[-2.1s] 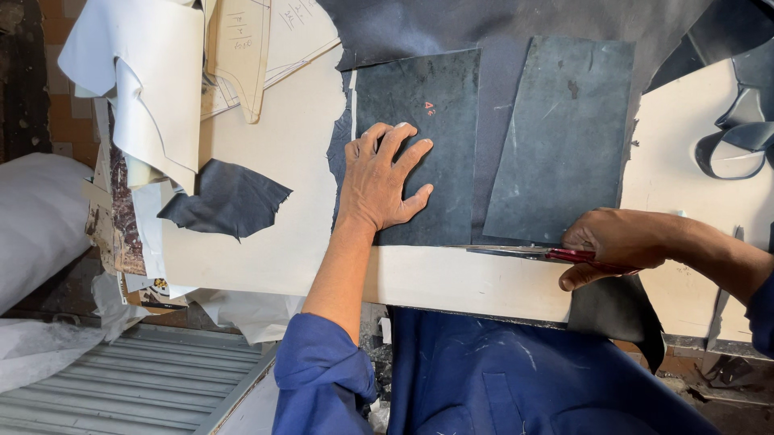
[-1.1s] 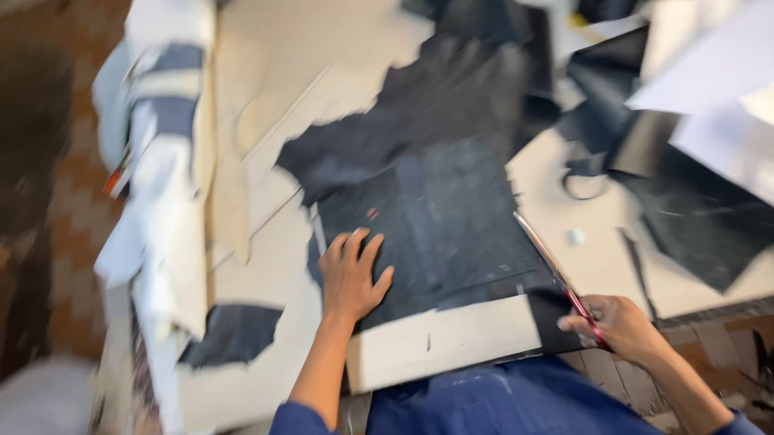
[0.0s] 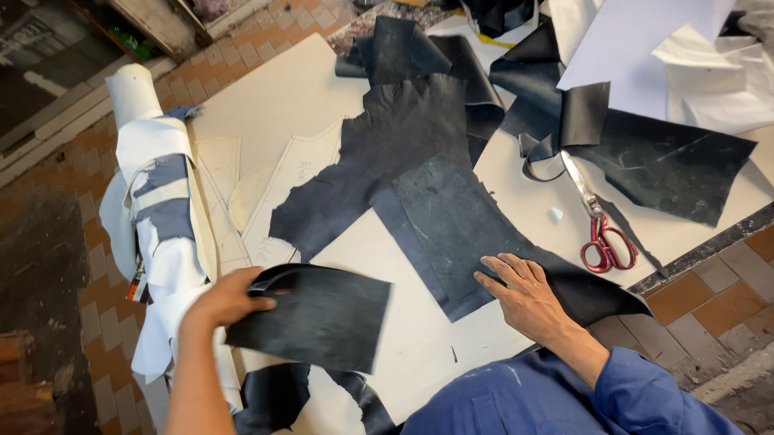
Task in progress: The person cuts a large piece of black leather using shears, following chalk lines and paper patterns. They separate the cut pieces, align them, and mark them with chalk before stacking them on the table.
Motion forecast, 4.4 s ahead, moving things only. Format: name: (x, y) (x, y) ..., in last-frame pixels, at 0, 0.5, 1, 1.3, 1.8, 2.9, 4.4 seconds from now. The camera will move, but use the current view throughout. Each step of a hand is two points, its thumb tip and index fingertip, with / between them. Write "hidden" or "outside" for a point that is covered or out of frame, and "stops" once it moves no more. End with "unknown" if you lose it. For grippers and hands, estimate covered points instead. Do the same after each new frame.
red-handled shears: (595, 217) (595, 217) (596, 215) (594, 215) (595, 215) (595, 218) (614, 221)
wide leather panel with red mark and chalk lines: (314, 317) (270, 308) (280, 311) stops
tapered leather panel with chalk lines: (457, 224) (457, 224) (457, 224) (457, 224) (457, 224) (441, 247) (443, 244)
left hand: (279, 304)/(281, 278) (331, 273)/(312, 247) (451, 288)/(431, 247) (451, 288)/(431, 246) (451, 287)/(430, 246) (446, 232)/(426, 244) (439, 275)/(414, 237)
right hand: (504, 292)/(478, 275) (507, 306)/(480, 291) (618, 253)/(630, 236) (592, 257)/(613, 240) (590, 258)/(612, 240) (588, 257)/(608, 240) (611, 241)/(618, 251)

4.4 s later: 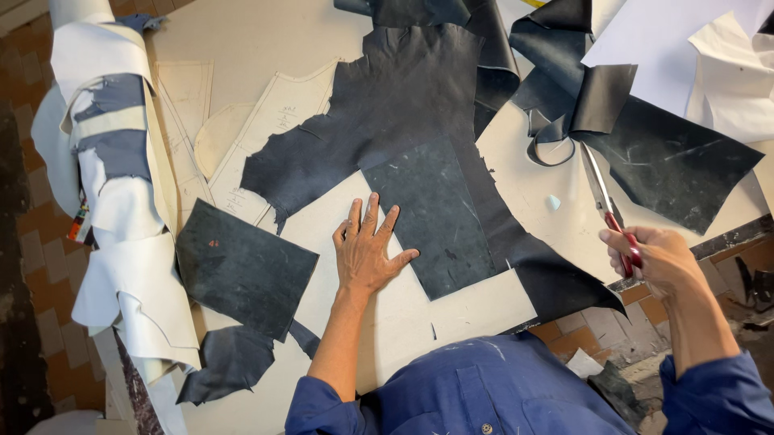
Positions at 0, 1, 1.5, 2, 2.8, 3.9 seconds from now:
red-handled shears: (610, 215) (552, 351) (520, 320) (511, 288) (499, 258) (475, 208)
right hand: (602, 236)/(605, 246) (582, 360)/(565, 392) (507, 340)/(520, 358) (497, 310)/(506, 320) (477, 271)/(498, 292) (460, 223)/(478, 243)

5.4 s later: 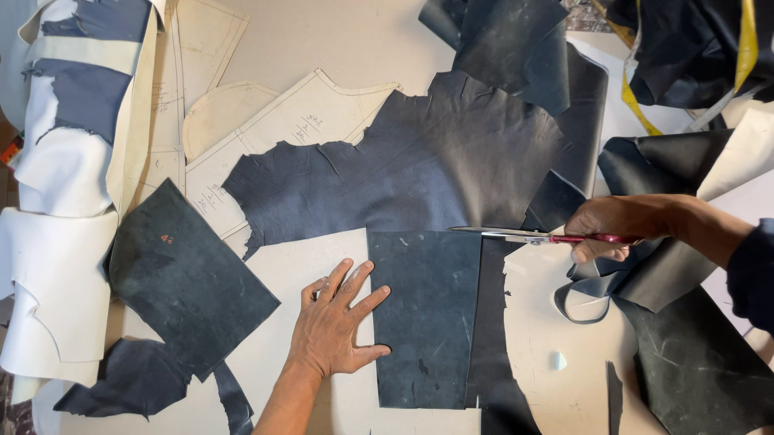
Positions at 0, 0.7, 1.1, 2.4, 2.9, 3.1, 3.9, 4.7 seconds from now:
red-handled shears: (544, 237) (545, 239) (544, 238) (505, 236) (493, 234) (470, 235) (481, 244) (587, 318)
tapered leather panel with chalk lines: (424, 318) (424, 318) (424, 318) (424, 318) (424, 318) (424, 318) (424, 318) (426, 302)
left hand: (394, 353)/(390, 292) (393, 356)/(389, 294) (393, 357)/(390, 294) (393, 356)/(389, 292) (392, 356)/(389, 293) (393, 357)/(390, 292) (388, 354)/(388, 291) (422, 381)/(424, 372)
right hand: (569, 263)/(597, 260) (570, 263)/(599, 260) (571, 266)/(600, 259) (521, 265)/(555, 253) (515, 264)/(542, 253) (494, 265)/(526, 253) (498, 298)/(523, 281) (456, 432)/(467, 405)

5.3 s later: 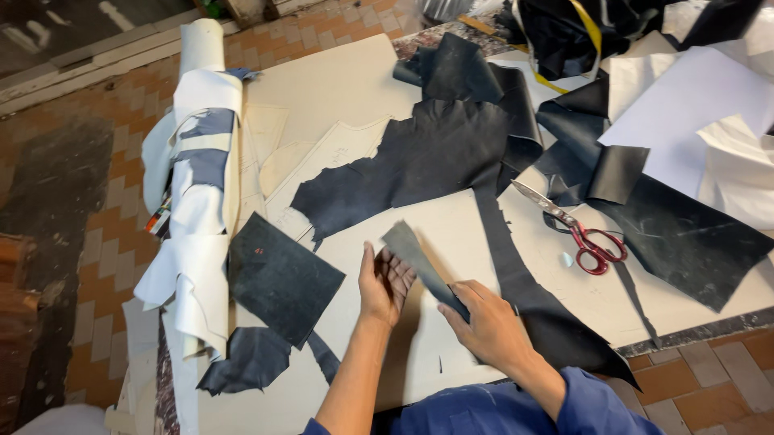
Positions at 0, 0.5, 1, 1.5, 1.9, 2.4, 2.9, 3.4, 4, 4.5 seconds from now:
tapered leather panel with chalk lines: (423, 268) (417, 305) (392, 305) (397, 293) (393, 290) (390, 290) (392, 288) (389, 287) (379, 284) (379, 284)
tapered plain leather panel: hidden (415, 252) (471, 270) (466, 269) (467, 269) (468, 268) (467, 269) (469, 269) stops
left hand: (374, 243)/(403, 245) (413, 280)/(417, 270) (380, 306)/(370, 287) (387, 301)/(373, 275) (368, 307)/(358, 296) (361, 314)/(361, 315) (360, 315)/(361, 317) (361, 316)/(361, 316) (346, 311)/(338, 304) (324, 296)/(320, 288)
right hand: (443, 308)/(452, 290) (439, 289)/(429, 287) (499, 274)/(512, 253) (495, 277)/(508, 254) (511, 287)/(524, 270) (515, 284)/(526, 276) (517, 284)/(526, 277) (518, 282)/(528, 277) (514, 281)/(524, 275) (525, 284)/(537, 274)

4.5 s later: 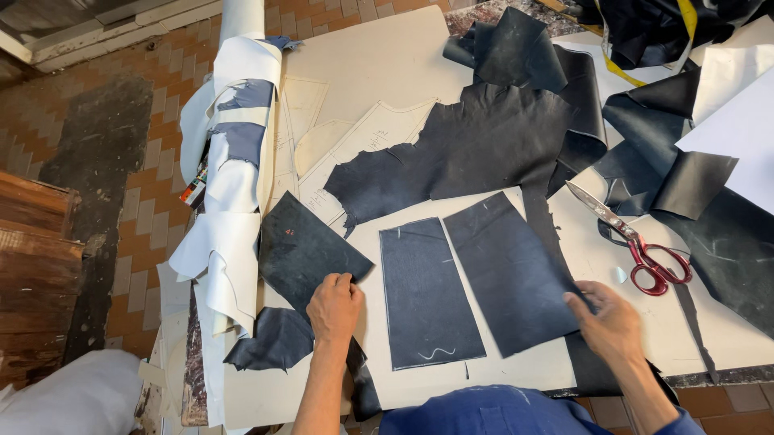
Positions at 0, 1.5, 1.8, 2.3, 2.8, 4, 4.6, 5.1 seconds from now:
wide leather panel with red mark and chalk lines: (312, 254) (518, 276) (493, 262) (482, 275) hidden hidden (506, 285) (510, 283)
wide plain leather panel: hidden hidden hidden hidden (547, 263) (500, 283) (329, 291) (328, 297)
tapered plain leather panel: (514, 273) (593, 270) stops
left hand: (351, 285)/(348, 276) (463, 310)/(459, 306) (524, 286)/(511, 259) (492, 305)/(484, 272) (499, 252)/(496, 219) (467, 287)/(451, 271) (327, 286)/(312, 271) (456, 354)/(461, 346)
right hand: (568, 296)/(582, 285) (538, 313)/(566, 288) (506, 323)/(538, 302) (514, 332)/(542, 302) (542, 305)/(549, 281) (540, 283)/(556, 281) (557, 277)/(562, 286) (550, 275)/(567, 276)

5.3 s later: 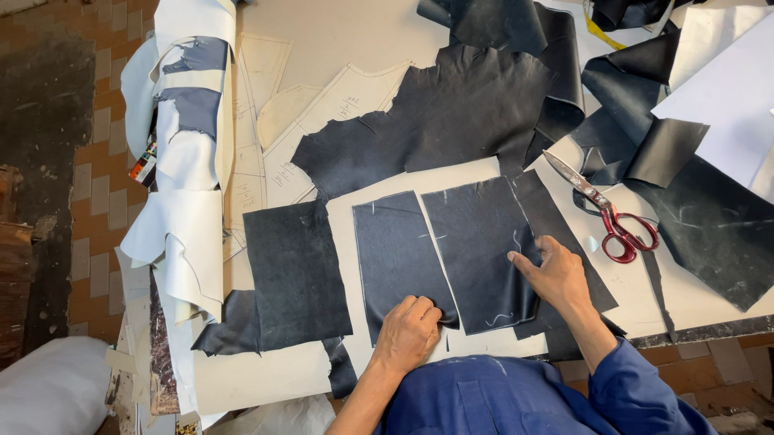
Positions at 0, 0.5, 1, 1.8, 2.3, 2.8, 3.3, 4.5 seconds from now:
tapered plain leather panel: (559, 232) (559, 232) (559, 232) (559, 232) (559, 232) (607, 247) (499, 290) (478, 262)
small pale blue chalk: (591, 244) (591, 244) (591, 244) (594, 250) (571, 262) (546, 274) (518, 288) (505, 254)
left hand: (432, 322)/(437, 318) (437, 326)/(440, 323) (412, 311)/(414, 301) (468, 311)/(468, 288) (466, 304)/(465, 286) (473, 302)/(467, 282) (466, 276)/(473, 272) (456, 272)/(453, 248)
right hand: (510, 255)/(537, 247) (510, 256)/(535, 247) (597, 266)/(603, 254) (593, 257)/(597, 242) (606, 271)/(616, 272) (664, 266)/(663, 271) (510, 296)/(513, 291) (504, 259)/(503, 250)

